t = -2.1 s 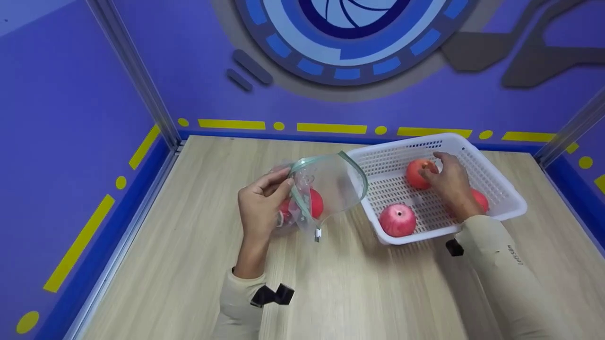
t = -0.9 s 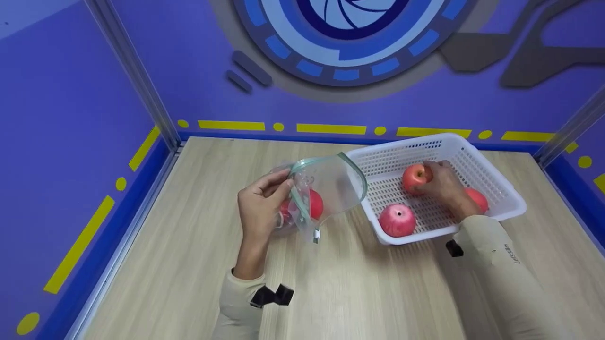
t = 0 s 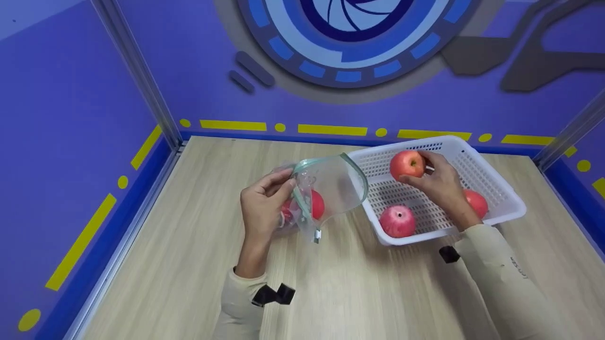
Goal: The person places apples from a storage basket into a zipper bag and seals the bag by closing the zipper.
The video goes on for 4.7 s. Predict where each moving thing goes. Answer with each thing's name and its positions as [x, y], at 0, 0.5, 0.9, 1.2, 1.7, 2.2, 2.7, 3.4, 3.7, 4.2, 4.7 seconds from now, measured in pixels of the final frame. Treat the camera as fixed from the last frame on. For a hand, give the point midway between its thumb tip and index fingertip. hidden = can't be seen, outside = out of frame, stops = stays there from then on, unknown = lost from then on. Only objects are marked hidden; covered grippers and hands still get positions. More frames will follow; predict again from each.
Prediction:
clear zipper bag: [320, 195] [321, 195] [320, 195] [320, 195] [313, 196] [303, 197] [301, 193] [304, 195] [311, 190] [300, 183] [310, 189]
red apple: [406, 166] [388, 156] [374, 158] [359, 168] [348, 180] [325, 197] [319, 196] [313, 206] [316, 204] [308, 202] [307, 227]
red apple: [310, 205] [310, 206] [310, 205] [310, 205] [310, 205] [286, 214] [280, 212] [280, 209] [281, 209] [278, 210] [289, 208]
left hand: [295, 181] [295, 181] [295, 180] [295, 180] [297, 180] [296, 177] [287, 174] [283, 173] [279, 172] [265, 170] [284, 174]
right hand: [410, 168] [394, 159] [381, 162] [367, 171] [352, 184] [335, 198] [332, 200] [337, 206] [348, 180] [352, 140] [353, 156]

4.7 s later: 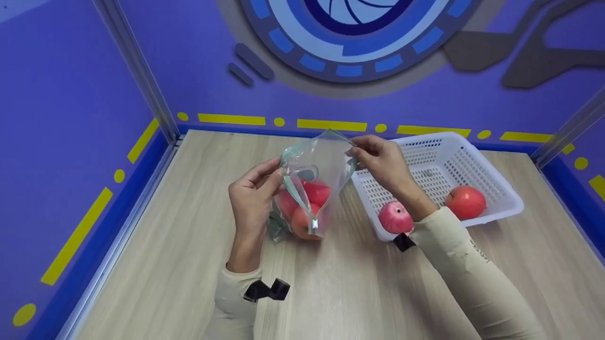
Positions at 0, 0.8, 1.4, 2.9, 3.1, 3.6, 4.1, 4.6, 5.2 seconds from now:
clear zipper bag: [310, 184] [325, 188] [325, 188] [323, 191] [321, 190] [318, 192] [323, 189] [322, 182] [328, 182]
red apple: [306, 222] [312, 225] [312, 225] [312, 225] [312, 225] [312, 225] [312, 225] [320, 215] [326, 216]
pink streaked apple: [395, 217] [395, 217] [399, 218] [391, 168] [376, 172] [355, 180] [342, 200] [342, 181] [349, 184]
red apple: [288, 203] [298, 205] [297, 204] [298, 205] [298, 204] [297, 205] [296, 204] [294, 200] [303, 201]
left hand: [284, 169] [301, 175] [300, 174] [301, 174] [301, 174] [299, 173] [295, 172] [289, 169] [298, 172]
right hand: [353, 151] [382, 168] [393, 211] [385, 166] [371, 170] [359, 178] [371, 175] [373, 140] [374, 144]

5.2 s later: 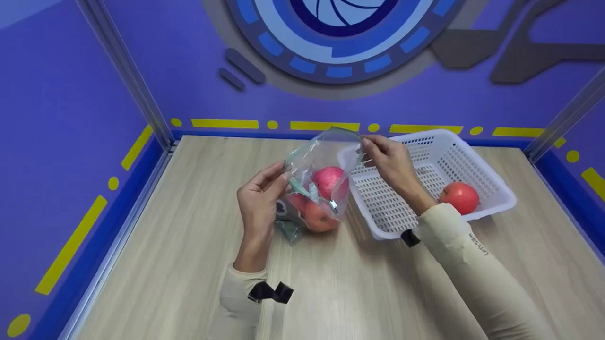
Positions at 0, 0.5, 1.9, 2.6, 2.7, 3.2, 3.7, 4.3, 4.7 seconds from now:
red apple: [459, 198] [459, 198] [454, 201] [441, 197] [437, 192] [403, 165] [368, 148] [332, 166] [324, 174]
right hand: [365, 144] [390, 146] [444, 187] [438, 197] [432, 193] [405, 164] [371, 148] [338, 165] [338, 167]

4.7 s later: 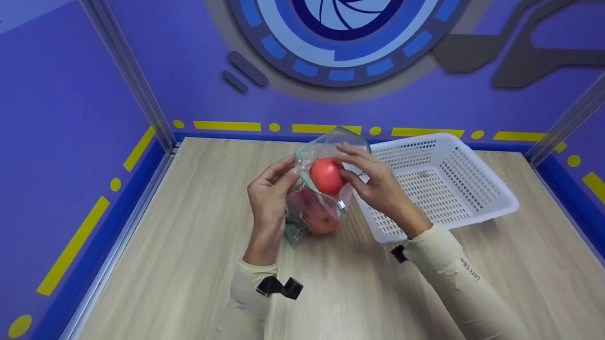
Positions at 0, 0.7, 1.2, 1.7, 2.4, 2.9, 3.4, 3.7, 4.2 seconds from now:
clear zipper bag: [321, 184] [320, 183] [310, 180] [305, 174] [297, 186] [300, 196] [297, 196] [293, 189] [290, 139]
red apple: [322, 219] [315, 221] [304, 216] hidden hidden hidden hidden hidden [301, 174]
pink streaked apple: [335, 188] [339, 184] [330, 186] [317, 201] [314, 208] [313, 208] [310, 201] [309, 187] [309, 142]
red apple: [327, 176] [322, 189] [309, 185] [295, 191] [281, 202] [281, 216] [277, 215] [274, 196] [274, 141]
red apple: [300, 202] [293, 198] [283, 201] [273, 209] [269, 222] [271, 222] [273, 221] [274, 221] [269, 176]
left hand: [298, 167] [288, 164] [276, 144] [290, 119] [292, 141] [289, 226] [262, 210] [255, 180] [246, 99]
right hand: [340, 169] [370, 154] [372, 151] [349, 159] [345, 179] [352, 171] [363, 163] [361, 152] [355, 97]

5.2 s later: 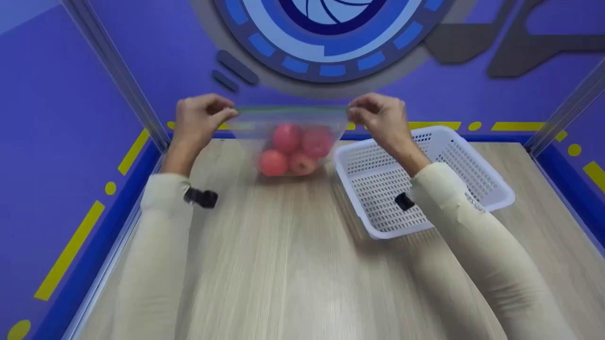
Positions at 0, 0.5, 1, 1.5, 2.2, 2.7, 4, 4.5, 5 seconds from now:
clear zipper bag: [291, 142] [287, 163] [289, 172] [298, 168] [298, 168] [295, 168] [280, 168] stops
pink streaked apple: [317, 142] [309, 168] [308, 191] hidden hidden hidden [296, 184] stops
red apple: [286, 138] [284, 150] [284, 156] [283, 155] [282, 155] [281, 155] [278, 157] stops
red apple: [273, 163] [269, 178] hidden hidden hidden hidden [266, 178] stops
left hand: [239, 114] [227, 161] [241, 190] [244, 195] [247, 194] [242, 189] [219, 179] [213, 177] [214, 183]
right hand: [351, 115] [344, 173] [303, 182] [254, 196] [252, 195] [264, 192] [313, 186] [331, 186] [334, 194]

